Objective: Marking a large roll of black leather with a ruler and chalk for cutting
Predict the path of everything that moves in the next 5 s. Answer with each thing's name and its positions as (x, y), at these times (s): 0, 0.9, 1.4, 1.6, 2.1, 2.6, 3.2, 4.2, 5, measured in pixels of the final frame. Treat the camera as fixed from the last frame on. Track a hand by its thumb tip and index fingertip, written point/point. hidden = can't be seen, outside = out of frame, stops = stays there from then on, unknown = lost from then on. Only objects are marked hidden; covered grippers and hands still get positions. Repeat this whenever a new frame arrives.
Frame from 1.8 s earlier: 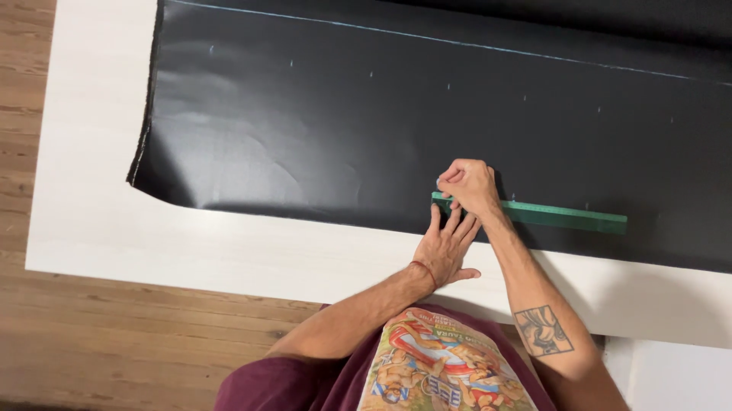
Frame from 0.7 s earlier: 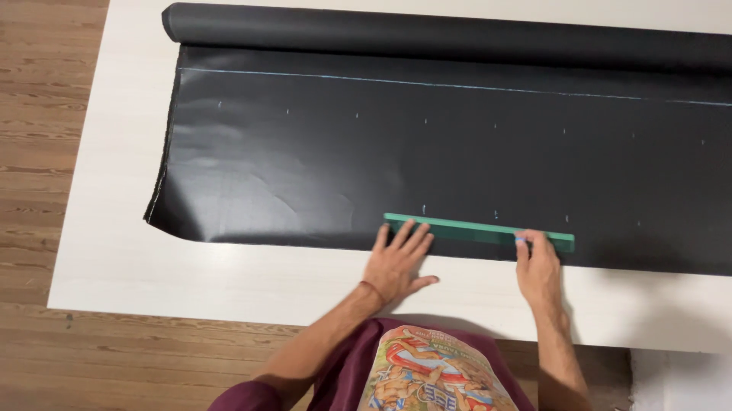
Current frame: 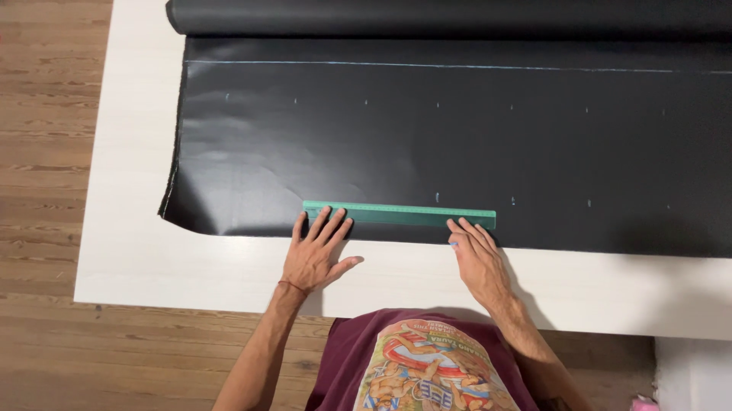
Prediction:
green transparent ruler: (399, 215) (388, 209) (385, 210) (382, 209) (379, 208) (378, 206) (378, 206) (377, 205) (360, 207)
small blue chalk: (454, 243) (447, 239) (445, 233) (440, 227) (368, 196) (367, 193) (367, 192) (314, 169) (291, 190)
left hand: (360, 260)/(352, 220) (355, 249)/(340, 212) (352, 250)/(341, 215) (353, 256)/(342, 214) (346, 267)/(342, 216) (345, 269)/(343, 216) (346, 268)/(343, 215) (331, 277)/(334, 213) (320, 280)/(325, 216)
right hand: (453, 244)/(451, 241) (445, 240)/(443, 237) (441, 234)/(441, 231) (437, 227)/(437, 222) (368, 197)/(369, 192) (367, 194)/(367, 189) (366, 193)/(367, 188) (311, 173)/(318, 163) (286, 200)/(293, 194)

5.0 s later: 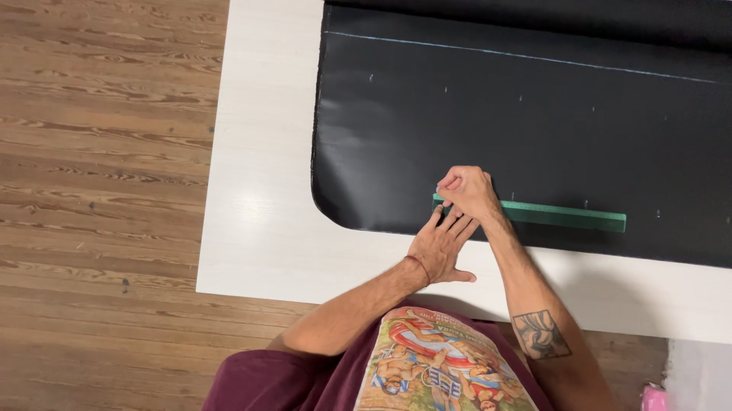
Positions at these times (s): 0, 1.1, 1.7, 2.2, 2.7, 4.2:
green transparent ruler: (530, 213) (529, 216) (459, 211) (460, 209) (459, 207) (445, 205)
small blue chalk: (438, 187) (478, 163) (466, 235) (463, 236) (461, 234) (365, 181)
left hand: (475, 284)/(479, 218) (473, 280)/(477, 219) (412, 269)/(406, 214) (411, 264)/(404, 211) (412, 263)/(404, 210) (406, 261)/(398, 209)
right hand: (433, 197)/(437, 191) (480, 166)/(480, 157) (462, 235)/(461, 232) (461, 237)/(460, 234) (459, 235)/(459, 233) (363, 182)/(366, 177)

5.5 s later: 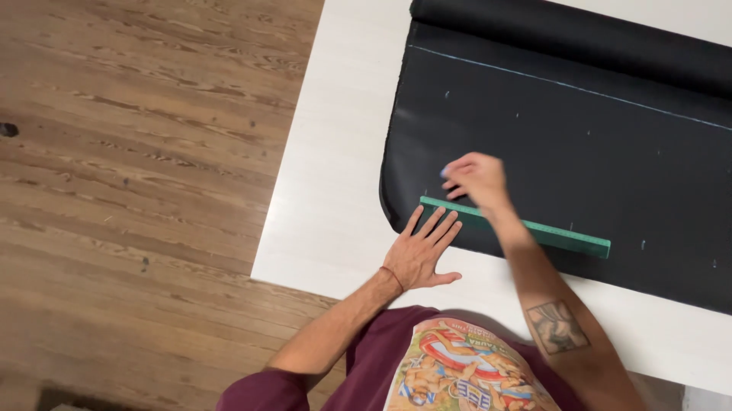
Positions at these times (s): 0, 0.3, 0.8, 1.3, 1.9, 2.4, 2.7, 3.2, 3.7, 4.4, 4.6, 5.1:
green transparent ruler: (514, 227) (506, 249) (445, 240) (414, 211) (423, 146) (430, 143) (429, 143) stops
small blue chalk: (444, 174) (519, 218) (504, 291) hidden hidden hidden hidden hidden hidden (467, 89) (459, 60) (456, 67)
left hand: (463, 276)/(461, 223) (453, 286)/(453, 239) (410, 241)/(389, 210) (406, 200)/(401, 137) (422, 138)/(434, 92) (422, 158)/(436, 91) stops
right hand: (447, 172)/(448, 166) (524, 219)/(521, 212) (510, 296)/(496, 278) (444, 303)/(429, 284) (406, 268)/(398, 261) (421, 270)/(412, 261) (420, 268)/(409, 252) (420, 266)/(407, 252) (420, 266)/(408, 251) (467, 91)/(472, 85) (458, 58)/(461, 56) (453, 68)/(454, 65)

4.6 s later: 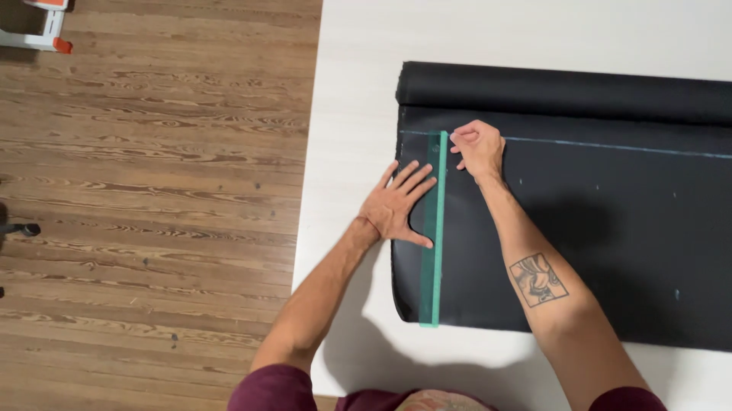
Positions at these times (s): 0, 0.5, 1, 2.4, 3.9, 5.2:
green transparent ruler: (433, 228) (432, 226) (432, 227) (507, 237) stops
small blue chalk: (452, 137) (449, 144) (439, 333) (608, 340) (546, 164) (512, 305)
left hand: (432, 251)/(436, 180) (431, 250)/(435, 180) (431, 249)/(434, 176) (505, 257)/(516, 186) (514, 261)/(518, 188) (511, 257)/(516, 185)
right hand: (451, 136)/(453, 132) (447, 145)/(447, 141) (442, 334)/(444, 341) (613, 344)/(609, 337) (545, 165)/(546, 158) (507, 309)/(511, 310)

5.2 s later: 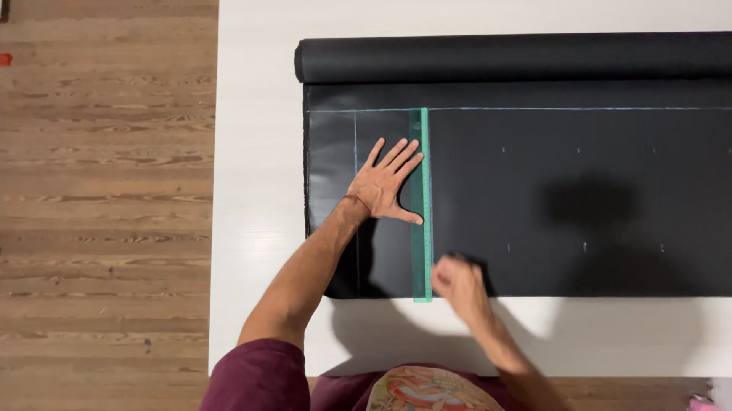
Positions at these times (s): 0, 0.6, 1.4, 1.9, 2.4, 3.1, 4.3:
green transparent ruler: (421, 204) (455, 214) (500, 208) (499, 206) (498, 206) (501, 206) (502, 212)
small blue chalk: (435, 274) (517, 310) (599, 300) (579, 303) (562, 250) (506, 110) (576, 312)
left hand: (423, 226)/(423, 156) (455, 234)/(457, 160) (503, 229)/(502, 155) (502, 227)/(501, 153) (503, 228)/(499, 157) stops
right hand: (430, 279)/(435, 279) (523, 318)/(520, 313) (605, 304)/(603, 298) (584, 308)/(582, 302) (566, 253)/(567, 244) (505, 109)/(506, 104) (575, 316)/(579, 311)

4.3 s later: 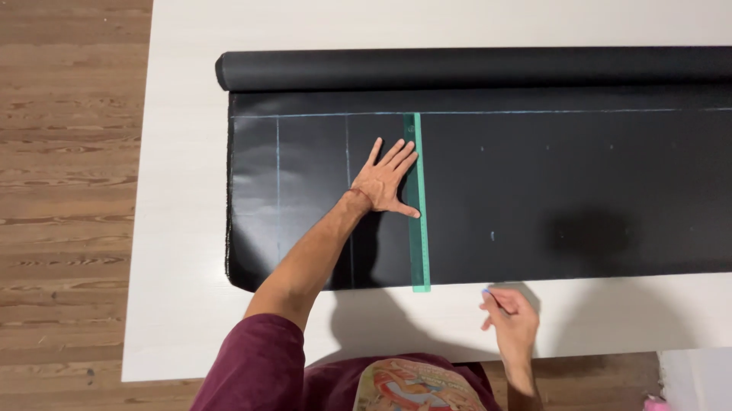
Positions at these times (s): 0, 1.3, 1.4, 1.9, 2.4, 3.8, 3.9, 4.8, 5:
green transparent ruler: (416, 202) (481, 194) (483, 194) (482, 196) (484, 195) (482, 197) (482, 196) (483, 195) (485, 201)
small blue chalk: (485, 292) (586, 278) (586, 274) (545, 181) (482, 115) (509, 211) (498, 180) (505, 180) (569, 248)
left hand: (420, 219)/(416, 151) (484, 214)/(478, 146) (485, 214)/(479, 145) (489, 214)/(479, 148) (490, 215)/(481, 149) stops
right hand: (484, 296)/(488, 292) (587, 280)/(589, 277) (588, 278)/(590, 273) (547, 182)/(550, 177) (480, 115)/(481, 112) (508, 214)/(509, 215) (497, 183)/(496, 180) (508, 183)/(505, 181) (572, 253)/(572, 253)

